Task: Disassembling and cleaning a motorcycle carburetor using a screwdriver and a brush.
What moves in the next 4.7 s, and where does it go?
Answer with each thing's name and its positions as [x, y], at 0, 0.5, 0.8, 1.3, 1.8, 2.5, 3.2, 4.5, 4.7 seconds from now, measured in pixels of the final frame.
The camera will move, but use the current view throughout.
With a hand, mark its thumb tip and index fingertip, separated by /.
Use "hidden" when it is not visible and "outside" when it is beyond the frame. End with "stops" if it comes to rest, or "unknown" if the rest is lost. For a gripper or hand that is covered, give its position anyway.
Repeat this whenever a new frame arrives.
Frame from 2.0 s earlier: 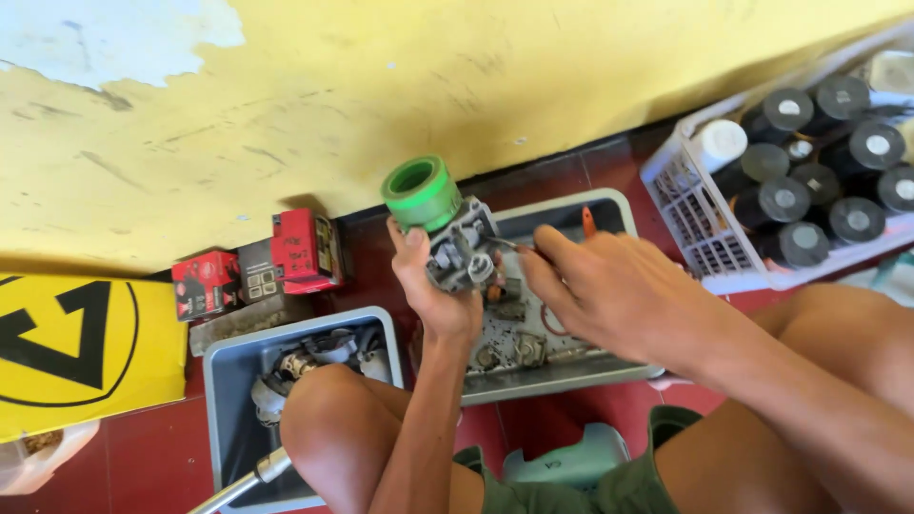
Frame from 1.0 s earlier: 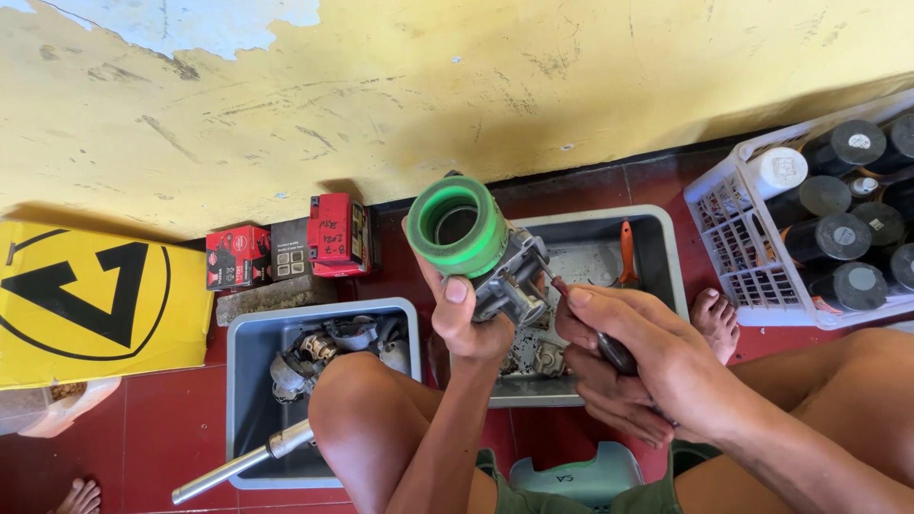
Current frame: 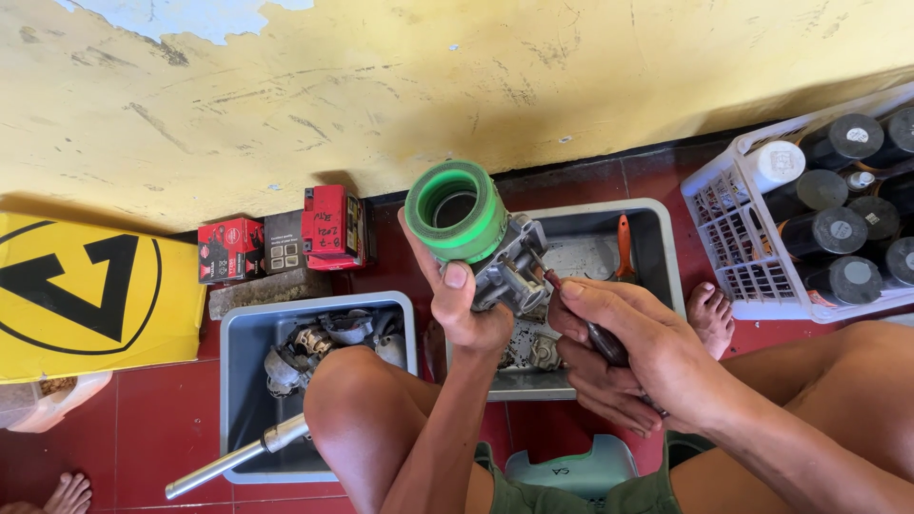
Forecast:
metal carburetor with green intake collar: [480, 241] [483, 248] [509, 250] [477, 224] [507, 240] [495, 237] [521, 226] [473, 234] [462, 238]
screwdriver with clear handle and red shaft: [578, 308] [586, 313] [577, 286] [553, 299] [526, 314] [522, 322] [540, 297] [568, 278] [555, 278]
left hand: [462, 267]/[408, 204] [478, 286]/[440, 211] [521, 278]/[468, 217] [447, 236]/[462, 200] [483, 270]/[465, 209] [475, 257]/[456, 214] [485, 224]/[473, 225] [413, 215]/[463, 206] [395, 220]/[457, 202]
right hand: [562, 285]/[579, 341] [568, 288]/[593, 347] [576, 307]/[592, 317] [592, 325]/[621, 381] [525, 321]/[570, 379] [523, 336]/[546, 387] [542, 322]/[564, 328] [579, 283]/[570, 317] [569, 282]/[554, 321]

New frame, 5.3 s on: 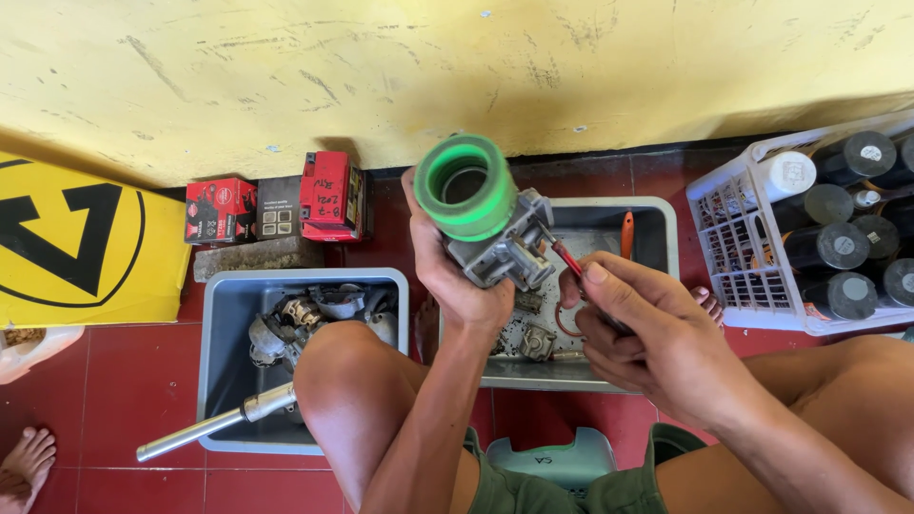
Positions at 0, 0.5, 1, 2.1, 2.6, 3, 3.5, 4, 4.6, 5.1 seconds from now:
metal carburetor with green intake collar: [483, 218] [512, 234] [547, 243] [541, 210] [540, 249] [535, 242] [489, 202] [470, 213] stops
screwdriver with clear handle and red shaft: [583, 277] [579, 268] hidden [608, 238] [589, 272] [587, 260] [593, 228] [752, 230] [626, 292] [633, 286]
left hand: [422, 200]/[442, 174] [483, 231]/[462, 199] [513, 233]/[501, 233] [519, 196]/[506, 188] [526, 216]/[518, 203] [501, 236]/[469, 209] [467, 187]/[487, 189] [435, 202]/[503, 205] [421, 211]/[444, 218] [422, 216]/[434, 218]
right hand: [591, 272]/[574, 315] [582, 284]/[604, 322] [595, 271]/[617, 294] [611, 248]/[612, 293] [602, 268]/[634, 329] [614, 264]/[620, 281] [615, 249]/[616, 235] [737, 251]/[750, 197] [628, 314]/[627, 271] [610, 304]/[667, 264]

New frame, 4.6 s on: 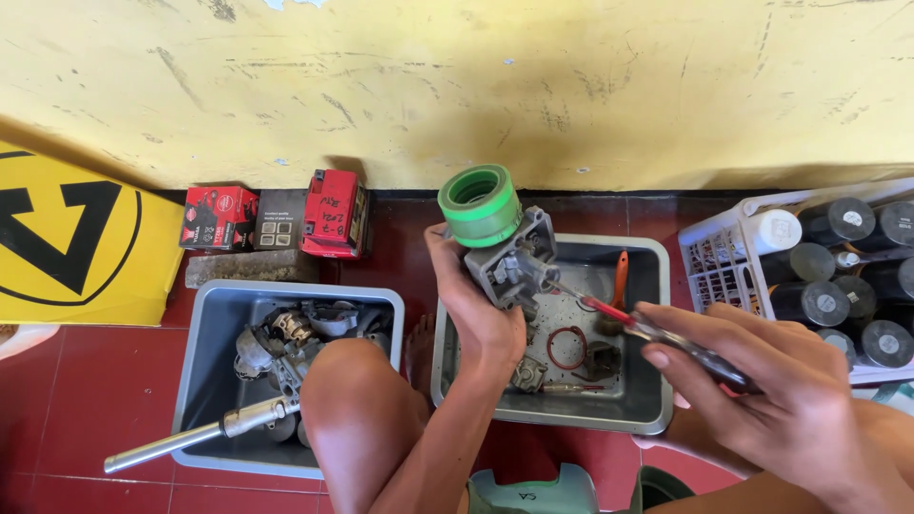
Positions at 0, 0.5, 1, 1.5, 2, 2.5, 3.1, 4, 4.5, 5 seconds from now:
metal carburetor with green intake collar: [497, 238] [494, 238] [490, 242] [499, 236] [529, 252] [527, 247] [518, 230] [494, 239] [500, 235] [498, 228]
screwdriver with clear handle and red shaft: [650, 331] [658, 326] [661, 316] [625, 321] [600, 334] [595, 326] [689, 300] [642, 343] [582, 328] [613, 326]
left hand: [448, 236]/[469, 244] [450, 241]/[460, 243] [448, 249]/[449, 235] [456, 232]/[446, 231] [500, 244]/[484, 237] [493, 245]/[479, 238] [475, 227]/[482, 233] [455, 239]/[489, 230] [459, 231]/[499, 235] [459, 230]/[503, 224]
right hand: [650, 353]/[651, 311] [632, 341]/[693, 308] [681, 364]/[716, 300] [642, 351]/[641, 324] [610, 344]/[644, 384] [600, 343]/[631, 372] [706, 298]/[739, 275] [702, 375]/[728, 398] [586, 331]/[682, 374] [616, 365]/[663, 323]

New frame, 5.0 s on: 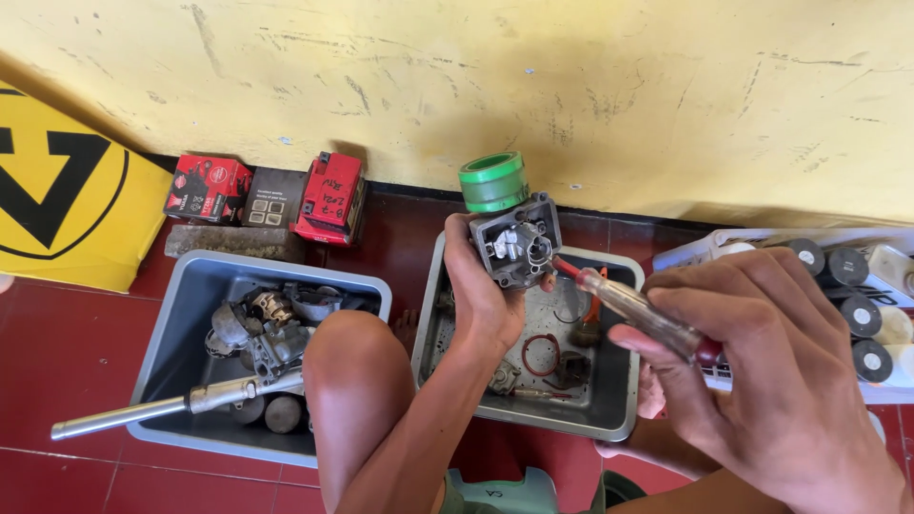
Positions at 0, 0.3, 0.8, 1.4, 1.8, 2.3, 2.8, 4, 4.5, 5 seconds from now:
metal carburetor with green intake collar: [508, 221] [486, 209] [485, 216] [488, 220] [488, 222] [488, 223] [489, 222] [505, 232] [503, 227] [499, 228]
screwdriver with clear handle and red shaft: [626, 301] [650, 250] [654, 257] [650, 250] [643, 268] [657, 260] [662, 256] [675, 266] [667, 258] [667, 264]
left hand: [471, 219]/[513, 217] [454, 218]/[460, 220] [450, 221]/[448, 217] [452, 226]/[483, 220] [448, 224]/[485, 222] [450, 224]/[487, 224] [451, 223]/[491, 221] [462, 231]/[479, 236] [456, 223]/[502, 232] [458, 227]/[491, 227]
right hand: [624, 337]/[671, 299] [707, 250]/[713, 244] [669, 282]/[682, 245] [691, 274]/[681, 246] [681, 297]/[653, 246] [700, 253]/[678, 258] [667, 275]/[703, 220] [685, 281]/[706, 229] [689, 277]/[726, 239] [681, 287]/[699, 244]

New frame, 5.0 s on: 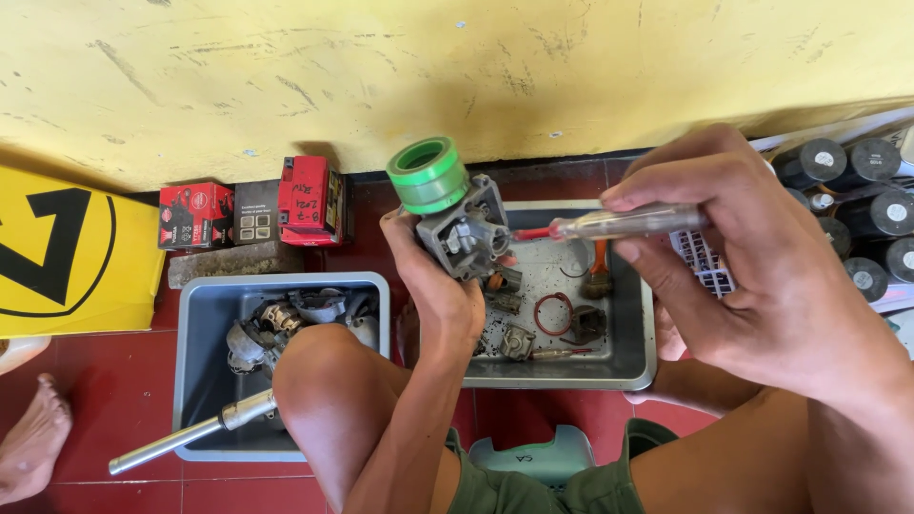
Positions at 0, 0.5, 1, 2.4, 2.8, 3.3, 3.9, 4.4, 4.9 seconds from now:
metal carburetor with green intake collar: [450, 208] [454, 208] [447, 208] [453, 209] [449, 208] [450, 210] [448, 207] [446, 215] [508, 251]
screwdriver with clear handle and red shaft: [603, 226] [603, 232] [590, 232] [590, 240] [592, 244] [601, 241] [575, 241] [598, 232] [581, 169]
left hand: [406, 216]/[442, 208] [407, 215]/[455, 210] [401, 215]/[458, 217] [408, 211]/[419, 217] [405, 207]/[417, 211] [410, 210]/[421, 214] [407, 208]/[421, 217] [414, 207]/[459, 217] [485, 268]/[445, 224]
right hand: [626, 247]/[628, 199] [629, 236]/[622, 202] [598, 256]/[588, 216] [593, 252]/[609, 236] [583, 260]/[633, 240] [584, 262]/[614, 186] [565, 238]/[607, 239] [596, 234]/[592, 215] [563, 206]/[525, 206]

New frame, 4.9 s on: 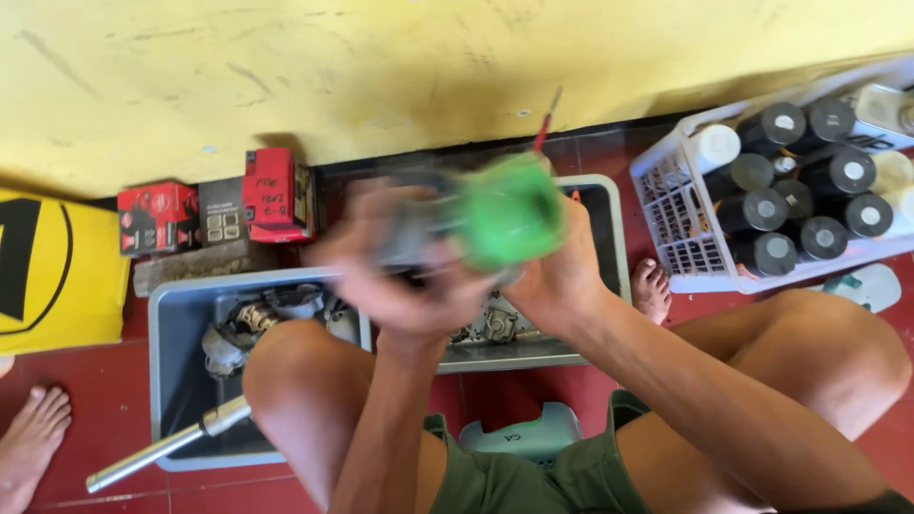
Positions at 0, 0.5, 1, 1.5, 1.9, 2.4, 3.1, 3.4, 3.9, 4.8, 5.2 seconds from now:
metal carburetor with green intake collar: [464, 226] [450, 193] [398, 190] [410, 188] [411, 188] [413, 188] [422, 189] [423, 188] [462, 188] [439, 190] [425, 187]
screwdriver with clear handle and red shaft: [540, 143] [562, 143] [609, 183] [560, 244] [552, 252] [554, 250] [569, 245] [552, 249] [591, 208] [577, 226] [567, 242]
left hand: [441, 245]/[399, 202] [406, 181]/[385, 177] [369, 192]/[416, 185] [371, 191]/[421, 186] [372, 194]/[412, 187] [373, 195]/[417, 184] [380, 195]/[420, 183] [379, 195]/[424, 178] [410, 183]/[416, 204] [397, 184]/[430, 185] [374, 187]/[393, 196]
right hand: [525, 181]/[487, 184] [577, 131]/[556, 155] [660, 199]/[650, 163] [576, 270]/[599, 210] [555, 284]/[601, 230] [552, 279]/[603, 232] [574, 286]/[579, 237] [553, 280]/[592, 216] [609, 174]/[644, 182] [595, 220]/[625, 200] [539, 243]/[588, 226]

